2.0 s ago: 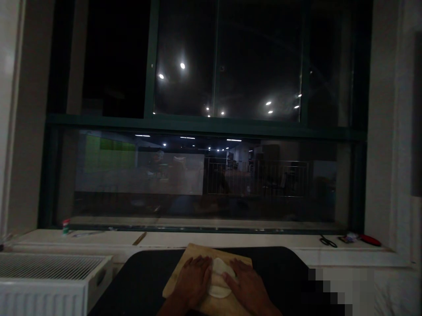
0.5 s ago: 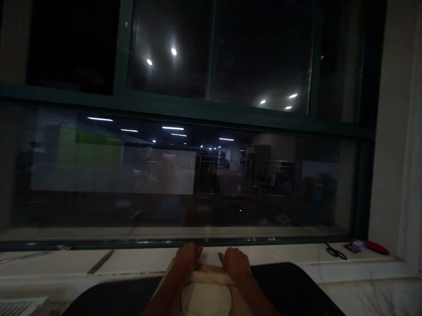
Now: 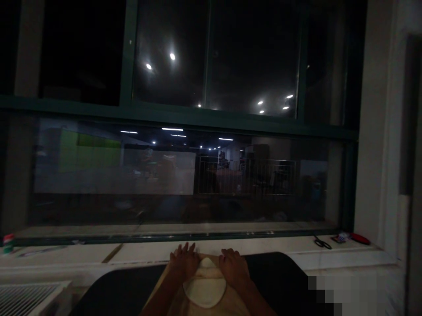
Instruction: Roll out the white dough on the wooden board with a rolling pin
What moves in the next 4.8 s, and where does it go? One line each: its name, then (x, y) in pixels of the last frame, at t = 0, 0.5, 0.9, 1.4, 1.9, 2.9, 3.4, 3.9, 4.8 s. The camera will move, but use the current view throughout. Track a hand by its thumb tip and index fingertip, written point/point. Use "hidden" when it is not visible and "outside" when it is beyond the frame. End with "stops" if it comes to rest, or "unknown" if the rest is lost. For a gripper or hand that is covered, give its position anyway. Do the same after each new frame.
wooden rolling pin: (209, 273) (208, 288) (210, 299) (210, 279) (206, 266) (211, 288) (208, 310) (208, 307) (209, 288)
left hand: (196, 258)/(196, 249) (193, 276)/(196, 260) (193, 291)/(198, 277) (195, 265)/(197, 259) (199, 243)/(196, 252) (196, 284)/(199, 271) (190, 311)/(197, 297) (190, 311)/(197, 296) (196, 277)/(199, 267)
right hand: (225, 258)/(221, 257) (227, 279)/(228, 267) (228, 302)/(228, 283) unknown

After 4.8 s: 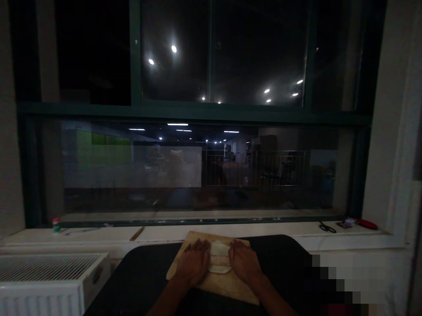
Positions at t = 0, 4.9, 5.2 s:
wooden rolling pin: (220, 261) (217, 303) outside
left hand: (208, 252)/(210, 244) (195, 309)/(200, 282) outside/(204, 304)
right hand: (231, 248)/(229, 245) (235, 288)/(229, 275) outside/(237, 311)

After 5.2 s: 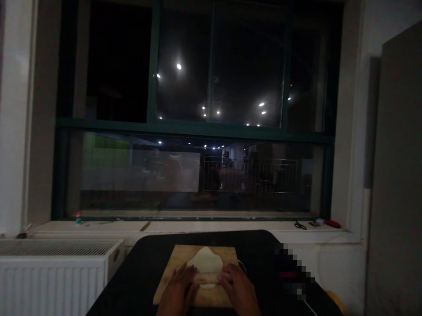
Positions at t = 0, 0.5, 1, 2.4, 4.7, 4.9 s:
wooden rolling pin: (207, 278) (209, 274) (205, 259) (202, 268) (215, 252) (213, 254)
left hand: (194, 284)/(199, 270) (197, 276)/(201, 265) (195, 246)/(198, 248) (190, 259)/(193, 253) (209, 235)/(207, 241) (205, 240)/(206, 243)
right hand: (224, 276)/(221, 273) (219, 265)/(219, 253) (215, 242)/(213, 245) (216, 264)/(215, 257) (227, 248)/(224, 249) (224, 253)/(222, 248)

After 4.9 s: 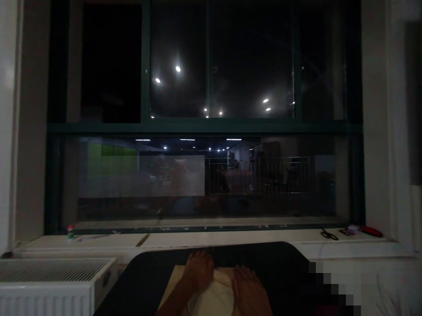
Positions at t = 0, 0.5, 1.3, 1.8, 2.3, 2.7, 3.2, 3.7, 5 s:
wooden rolling pin: (222, 277) (209, 300) (218, 282) (220, 277) (216, 302) (214, 315) (219, 295) (221, 280) (213, 311)
left hand: (211, 259)/(213, 261) (198, 287)/(203, 281) (204, 268)/(208, 268) (206, 261)/(208, 261) (201, 296)/(209, 282) (200, 310)/(207, 299) (210, 278)/(215, 269) unknown
right hand: (237, 278)/(233, 270) (227, 308)/(217, 307) (230, 258)/(230, 267) (232, 259)/(230, 259) (234, 305)/(230, 286) outside/(226, 309) (234, 280)/(229, 272) (232, 256)/(230, 261) outside/(225, 293)

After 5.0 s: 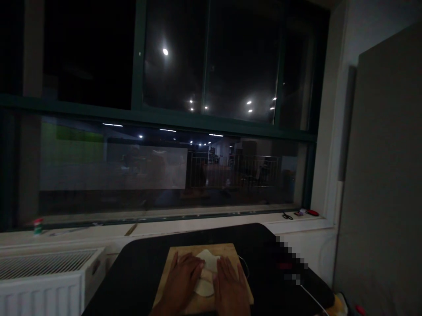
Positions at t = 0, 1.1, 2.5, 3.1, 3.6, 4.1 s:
wooden rolling pin: (206, 275) (210, 258) (203, 293) (203, 269) (205, 253) (196, 258)
left hand: (200, 265)/(206, 262) (202, 243)/(201, 237) (194, 293)/(199, 287) (195, 259)/(198, 247) (196, 245)/(197, 236) (191, 292)/(194, 279)
right hand: (215, 276)/(215, 262) (217, 242)/(216, 240) (213, 297)/(210, 287) (217, 259)/(211, 251) (213, 231)/(215, 240) (206, 257)/(212, 249)

